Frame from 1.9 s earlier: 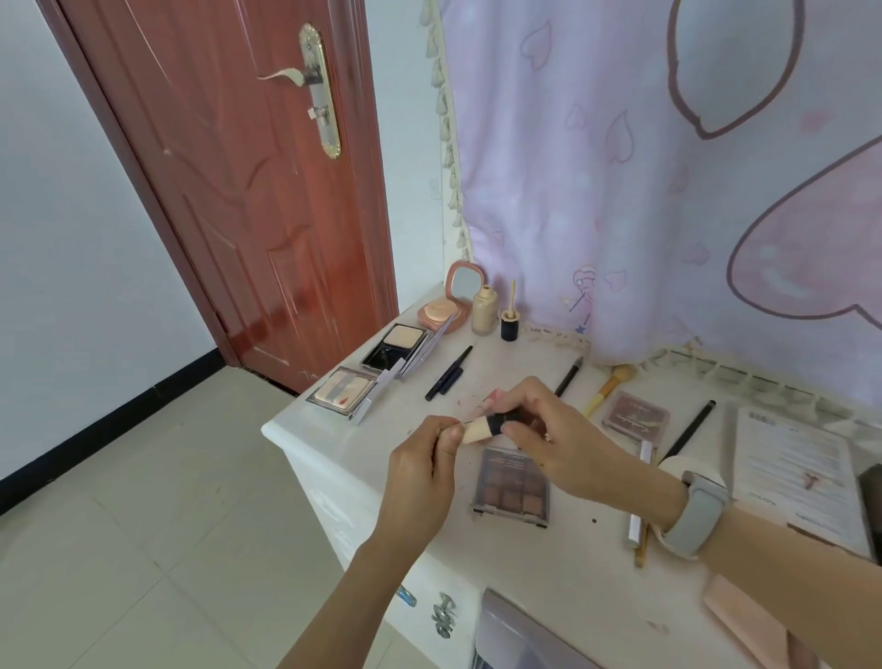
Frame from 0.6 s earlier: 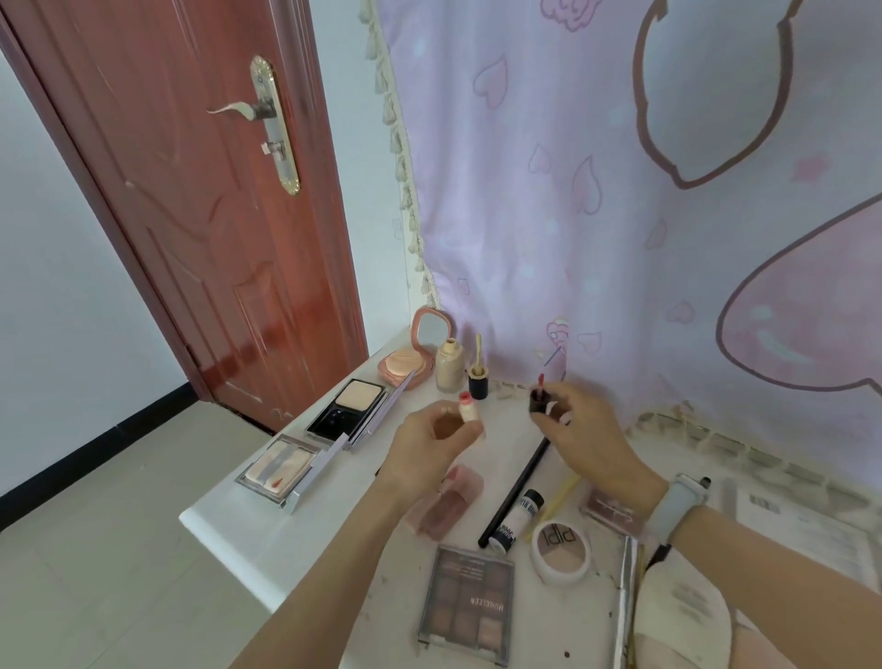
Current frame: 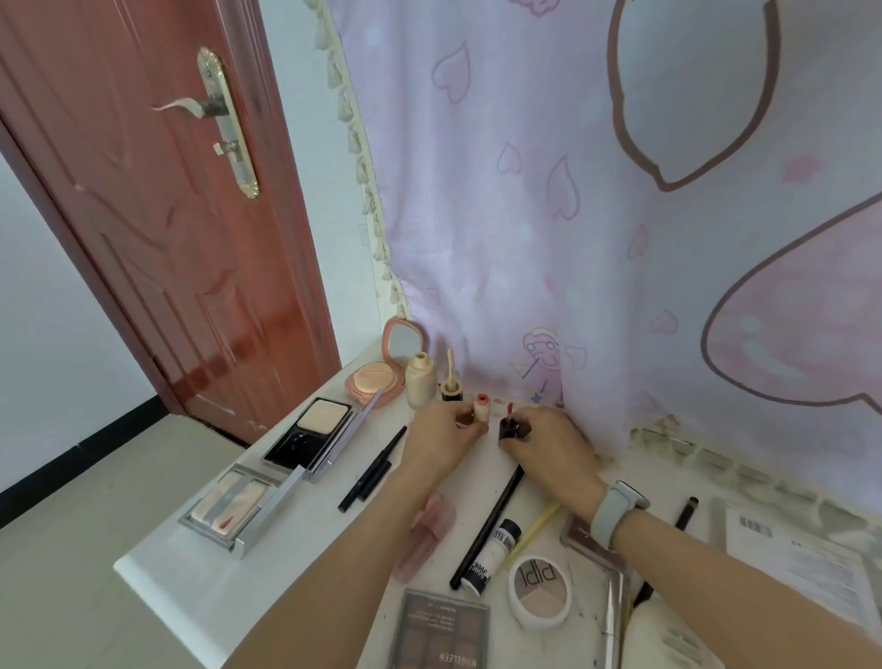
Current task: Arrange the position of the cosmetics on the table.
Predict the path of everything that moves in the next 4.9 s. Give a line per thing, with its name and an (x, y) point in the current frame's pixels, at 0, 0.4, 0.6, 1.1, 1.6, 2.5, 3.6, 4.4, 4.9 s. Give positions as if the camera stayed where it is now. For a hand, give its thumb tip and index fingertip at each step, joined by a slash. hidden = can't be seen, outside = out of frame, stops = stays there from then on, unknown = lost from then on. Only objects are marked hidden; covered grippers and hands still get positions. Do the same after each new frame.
frosted pink lip gloss bottle: (415, 555) (415, 555) (416, 550) (419, 536) (423, 522) (453, 515) hidden (432, 513) (430, 514)
frosted pink applicator cap: (437, 515) (437, 515) (440, 512) (449, 519) (452, 510) (471, 502) (456, 503) (460, 498) (464, 501)
left hand: (485, 417)/(480, 421) (458, 452)/(455, 429) (440, 517)/(431, 505) (432, 517)/(433, 485) (434, 524)/(436, 498) (473, 513)/(466, 496) (431, 500)/(426, 524) (421, 472)/(416, 527) (416, 468)/(421, 522)
right hand: (503, 434)/(503, 421) (518, 443)/(523, 405) (503, 472)/(489, 459) (487, 487)/(470, 484) (446, 496)/(449, 495) (461, 479)/(471, 482) (458, 477)/(451, 492) (461, 478)/(444, 473) (442, 496)/(436, 472)

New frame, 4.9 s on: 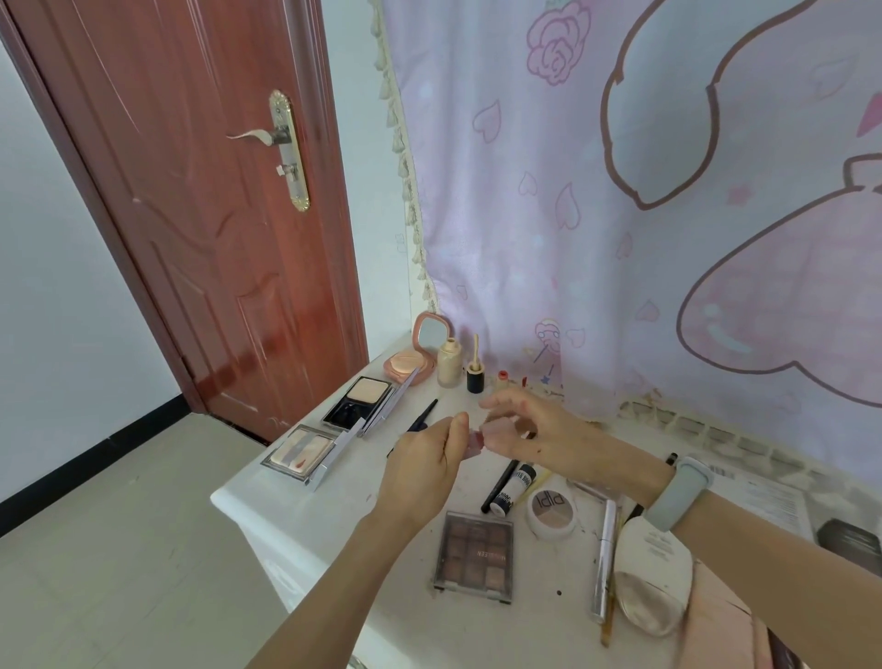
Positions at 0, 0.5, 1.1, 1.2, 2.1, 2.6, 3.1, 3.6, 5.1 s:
frosted pink lip gloss bottle: (471, 443) (473, 452) (431, 416) (443, 405) (496, 403) stops
frosted pink applicator cap: (496, 435) (504, 433) (543, 394) (544, 387) (521, 416) stops
pink and silver lipstick: hidden hidden (451, 440) hidden hidden hidden (465, 421) (517, 418) (512, 422)
left hand: (460, 410)/(462, 455) (471, 419)/(474, 470) (435, 410)/(441, 433) (454, 402)/(458, 417) (507, 416)/(503, 403) (484, 416)/(468, 384) (446, 417)/(454, 407) (509, 431)/(492, 407) (486, 419)/(486, 415)
right hand: (480, 430)/(474, 415) (500, 439)/(489, 426) (538, 398)/(532, 386) (536, 385)/(534, 380) (512, 408)/(517, 416) (519, 414)/(536, 397) (520, 417)/(513, 415) (521, 395)/(520, 406) (508, 427)/(514, 427)

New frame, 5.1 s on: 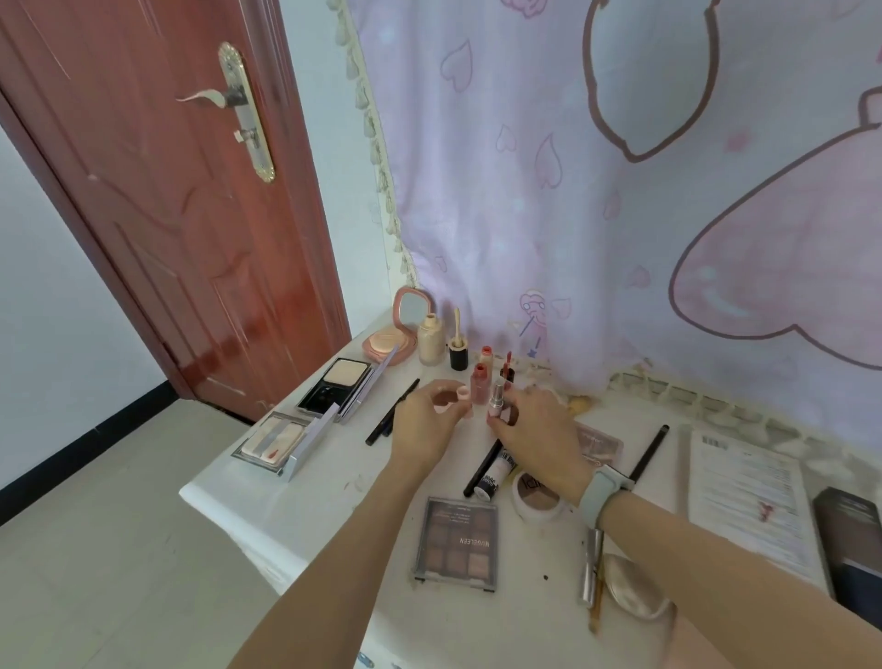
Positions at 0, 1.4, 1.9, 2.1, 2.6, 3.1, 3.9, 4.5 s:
nine-shade eyeshadow palette: (458, 543) (429, 522) (405, 504) (418, 513) (423, 516) (396, 510) (315, 507) (314, 508)
long black makeup brush: (484, 468) (484, 468) (484, 468) (484, 468) (484, 468) (484, 468) (484, 468) (500, 445)
left hand: (470, 398)/(469, 393) (400, 492)/(433, 485) (442, 551)/(405, 448) (459, 559)/(420, 458) (465, 558)/(427, 466) (423, 560)/(386, 455) (294, 515)/(288, 488) (330, 501)/(333, 468)
right hand: (493, 406)/(499, 405) (417, 569)/(408, 461) (439, 490)/(419, 469) (432, 499)/(406, 481) (431, 512)/(410, 480) (437, 491)/(430, 481) (370, 510)/(377, 478) (479, 498)/(451, 467)

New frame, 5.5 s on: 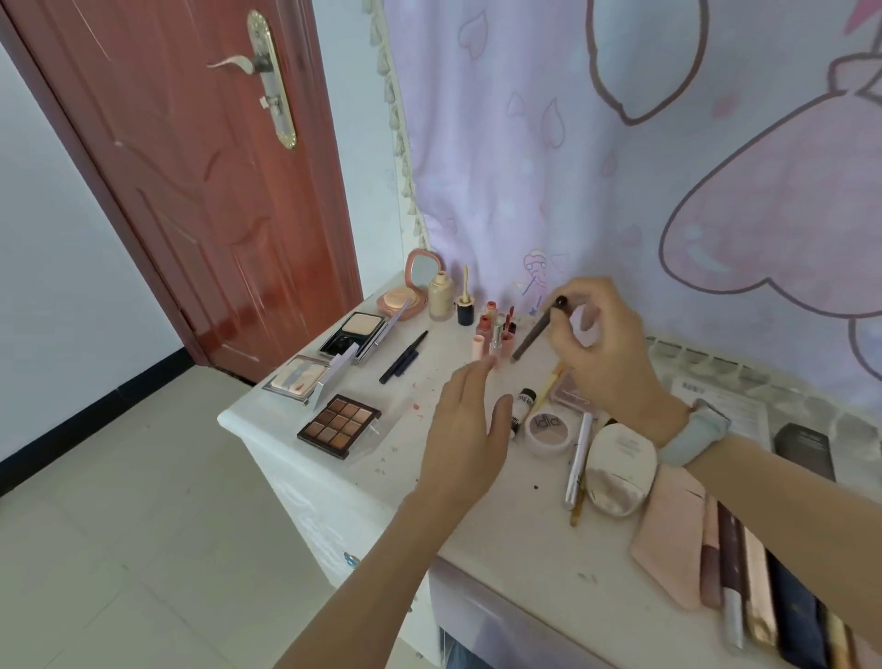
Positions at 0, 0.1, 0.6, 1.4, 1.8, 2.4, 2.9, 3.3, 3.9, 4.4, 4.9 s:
long black makeup brush: (537, 328) (551, 308) (546, 289) (444, 280) (430, 356) (427, 366) stops
white lip tint bottle: (524, 403) (524, 403) (524, 403) (524, 403) (524, 403) (524, 403) (524, 403) (527, 395) (532, 382) (537, 370) (553, 404)
black-and-white applicator cap: (513, 426) (513, 426) (513, 426) (513, 426) (513, 426) (513, 426) (513, 426) (514, 425) (515, 424) (514, 393) (530, 410)
left hand: (504, 394)/(495, 354) (530, 356)/(514, 315) (497, 325)/(503, 315) (304, 343)/(325, 293) (337, 348)/(321, 311) (389, 322)/(385, 296) (467, 433)/(473, 409) (460, 446)/(462, 426) (457, 447)/(458, 428) (505, 418)/(498, 387) (535, 407)/(536, 401)
right hand: (552, 314)/(546, 306) (587, 272)/(595, 259) (565, 252)/(545, 267) (455, 299)/(424, 287) (444, 368)/(413, 365) (403, 352)/(390, 351) (520, 375)/(506, 372) (450, 376)/(439, 371) (496, 432)/(494, 391) (540, 348)/(516, 375) (557, 386)/(559, 402)

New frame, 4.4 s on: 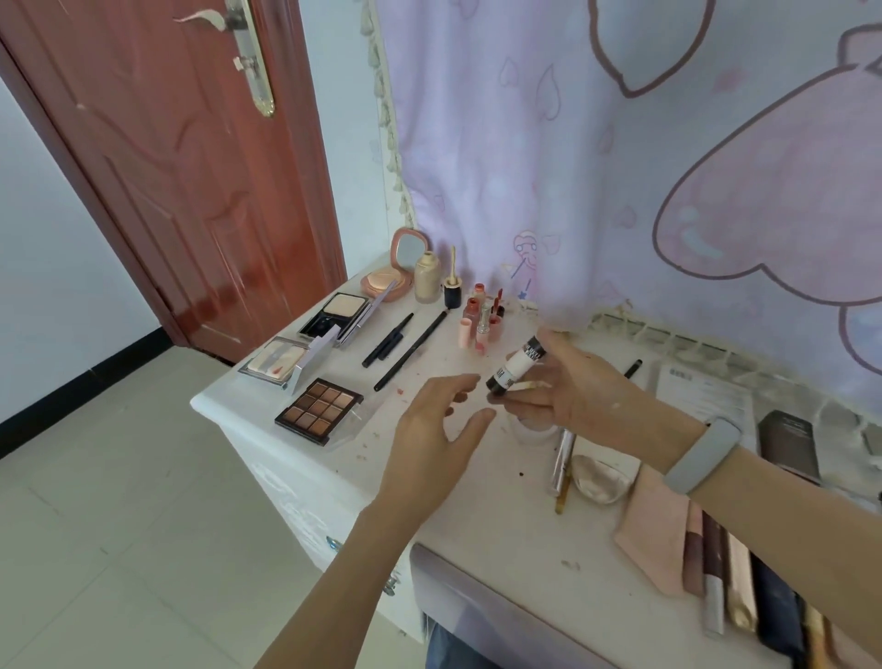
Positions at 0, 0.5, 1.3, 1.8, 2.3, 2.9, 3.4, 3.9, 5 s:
white lip tint bottle: (525, 357) (542, 392) (545, 396) (531, 343) (485, 355) stops
black-and-white applicator cap: (500, 381) (520, 399) (508, 412) (469, 367) (456, 351) stops
yellow makeup brush: (552, 349) (552, 349) (552, 349) (552, 349) (552, 349) (552, 349) (522, 389) (554, 308) (398, 430)
left hand: (491, 407)/(484, 374) (522, 395)/(523, 389) (501, 400)/(519, 415) (474, 368)/(471, 356) (456, 353)/(456, 338) (459, 354)/(439, 328) (478, 405)/(470, 385) (463, 406)/(465, 387) (378, 469)/(384, 453)
right hand: (528, 334)/(503, 361) (545, 373)/(547, 391) (576, 405)/(551, 390) (523, 359)/(522, 346) (481, 359)/(496, 367) (488, 354)/(488, 355) (524, 373)/(516, 373) (563, 304)/(565, 304) (490, 384)/(479, 387)

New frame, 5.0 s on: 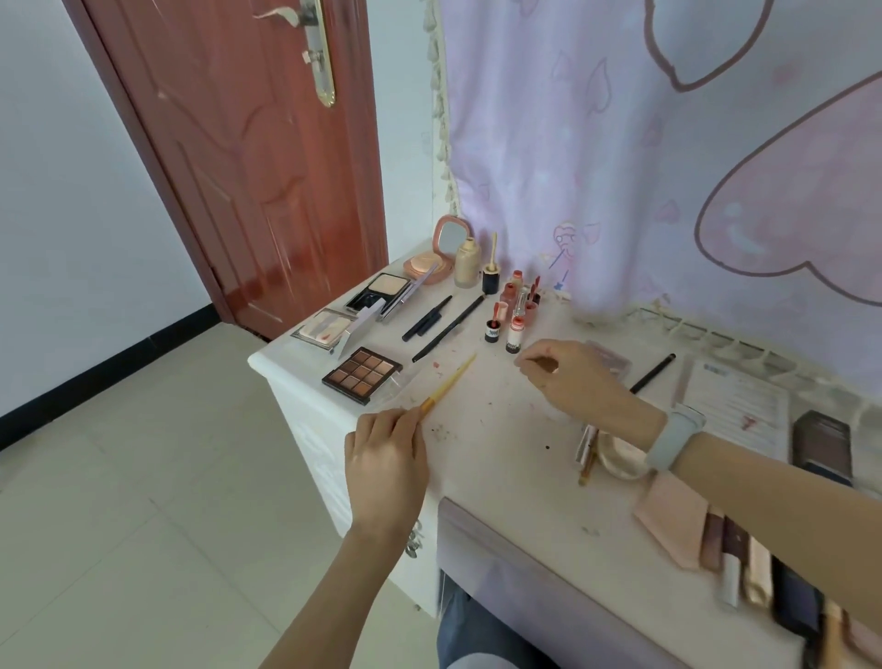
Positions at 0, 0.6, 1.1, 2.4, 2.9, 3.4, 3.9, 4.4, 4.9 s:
round white contour powder pot: hidden (566, 394) (566, 411) (564, 401) (612, 331) (615, 338) (622, 334) (630, 329) (641, 323)
round clear lid with lettering: hidden (567, 391) (575, 410) (576, 398) (681, 330) (656, 348) (662, 346) (671, 343) (683, 339)
square pink blush compact: (609, 361) (609, 361) (609, 361) (609, 361) (609, 361) (609, 361) (600, 356) (613, 339) (603, 369)
left hand: (413, 432)/(419, 418) (501, 421)/(499, 401) (580, 442)/(567, 374) (575, 426)/(559, 375) (629, 342)/(609, 305) (621, 344)/(600, 311) (562, 371)/(559, 353) (548, 376)/(560, 369) (590, 356)/(598, 359)
right hand: (522, 363)/(512, 365) (551, 405)/(537, 369) (554, 393)/(546, 397) (563, 383)/(553, 370) (656, 331)/(672, 318) (652, 351)/(657, 326) (576, 363)/(603, 351) (587, 356)/(600, 311) (586, 403)/(583, 325)

